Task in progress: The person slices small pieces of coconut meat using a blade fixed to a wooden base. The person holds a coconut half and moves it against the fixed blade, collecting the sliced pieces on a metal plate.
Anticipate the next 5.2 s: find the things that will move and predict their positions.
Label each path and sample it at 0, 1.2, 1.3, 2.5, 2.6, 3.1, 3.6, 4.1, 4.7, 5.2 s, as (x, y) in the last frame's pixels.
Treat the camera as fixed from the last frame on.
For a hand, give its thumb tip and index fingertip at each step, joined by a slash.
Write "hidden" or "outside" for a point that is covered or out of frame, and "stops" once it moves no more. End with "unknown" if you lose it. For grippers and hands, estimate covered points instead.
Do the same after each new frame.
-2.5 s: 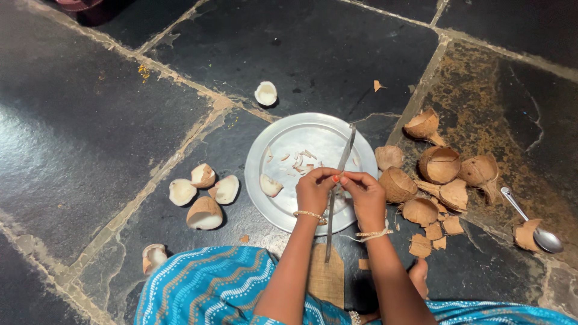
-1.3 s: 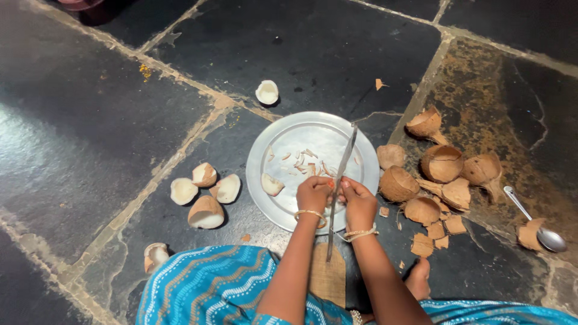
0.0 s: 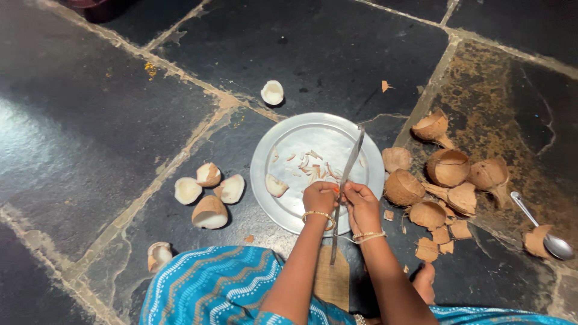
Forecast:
coconut meat wedge with brown skin: (276, 186) (276, 186) (276, 186) (316, 173) (330, 181) (342, 193) (345, 197) (343, 200) (339, 199) (335, 196)
left hand: (334, 190)/(336, 188) (334, 188)/(333, 184) (330, 193)/(331, 189) (299, 174)/(305, 170) (310, 177)/(317, 173) (343, 192)/(343, 178) (342, 194)/(342, 178) (337, 190)/(339, 180) (334, 182)/(346, 184) (329, 178)/(332, 180)
right hand: (348, 185)/(347, 184) (343, 187)/(341, 187) (343, 190)/(343, 192) (358, 182)/(353, 177) (358, 182)/(350, 176) (364, 185)/(351, 181) (352, 193)/(346, 191) (358, 188)/(344, 190) (361, 188)/(352, 184) (354, 185)/(357, 179)

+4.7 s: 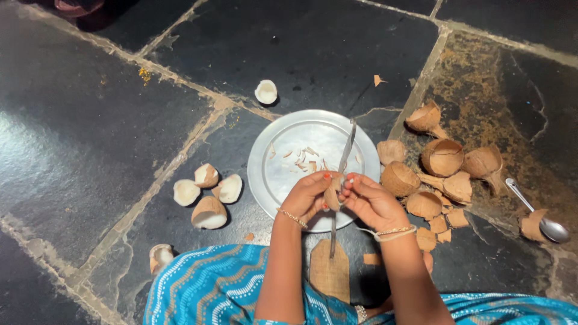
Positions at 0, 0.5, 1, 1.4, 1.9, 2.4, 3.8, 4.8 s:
coconut meat wedge with brown skin: (333, 193) (330, 190) (333, 195) (336, 187) (336, 180) (335, 174) (333, 192) (334, 171)
left hand: (329, 177)/(341, 178) (325, 173)/(328, 175) (320, 170)/(323, 175) (327, 171)/(326, 172) (342, 182)/(339, 172) (340, 175)/(338, 166) (331, 181)/(331, 175) (340, 171)/(338, 166)
right hand: (356, 182)/(348, 178) (349, 179)/(352, 173) (341, 188)/(339, 181) (348, 182)/(348, 171) (346, 180)/(347, 170) (348, 176)/(350, 168) (352, 180)/(351, 169) (344, 174)/(346, 169)

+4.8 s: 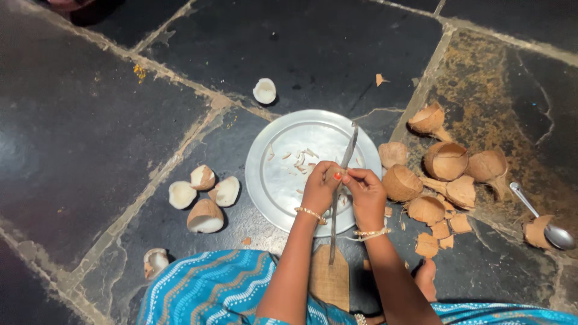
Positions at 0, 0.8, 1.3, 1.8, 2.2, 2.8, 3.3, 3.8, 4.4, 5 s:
coconut meat wedge with brown skin: (335, 175) (332, 200) (339, 189) (335, 180) (334, 189) (332, 198) (336, 188) (327, 181) (329, 188) (325, 182)
left hand: (341, 175)/(339, 169) (331, 187)/(334, 189) (341, 186)/(339, 173) (340, 180)/(339, 171) (337, 180)/(337, 177) (330, 185)/(331, 183) (330, 180)/(327, 177) (334, 184)/(328, 170) (332, 180)/(331, 180) (337, 183)/(330, 179)
right hand: (344, 178)/(347, 172) (342, 189)/(345, 180) (353, 180)/(348, 177) (343, 182)/(345, 175) (342, 183)/(344, 181) (343, 187)/(345, 182) (355, 182)/(350, 174) (344, 186)/(346, 178) stops

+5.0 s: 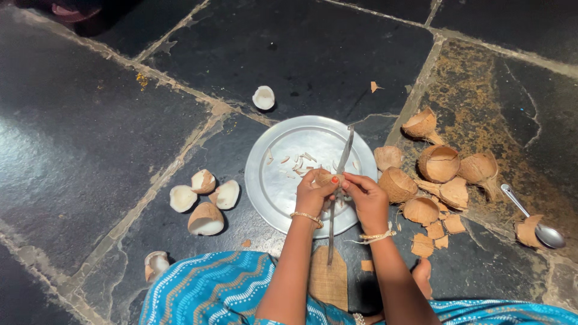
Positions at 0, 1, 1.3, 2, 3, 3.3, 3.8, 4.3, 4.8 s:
coconut meat wedge with brown skin: (325, 179) (329, 193) (334, 185) (328, 172) (331, 178) (328, 176) (332, 185) (331, 177) (330, 181)

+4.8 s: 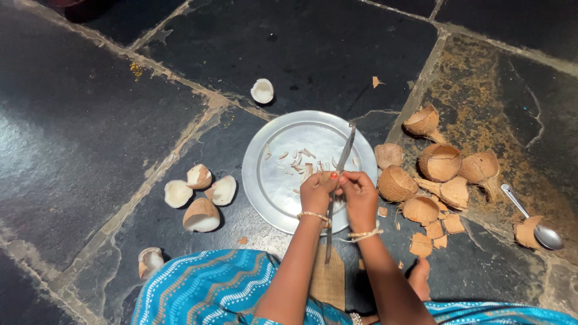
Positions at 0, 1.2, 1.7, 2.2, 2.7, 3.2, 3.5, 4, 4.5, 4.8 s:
left hand: (336, 175)/(338, 176) (333, 179)/(333, 172) (338, 177)/(336, 173) (332, 178)/(334, 183) (331, 182)/(329, 188) (334, 180)/(332, 173) (338, 178)/(336, 170) (338, 175)/(336, 171) (333, 179)/(330, 178) (331, 177)/(328, 174)

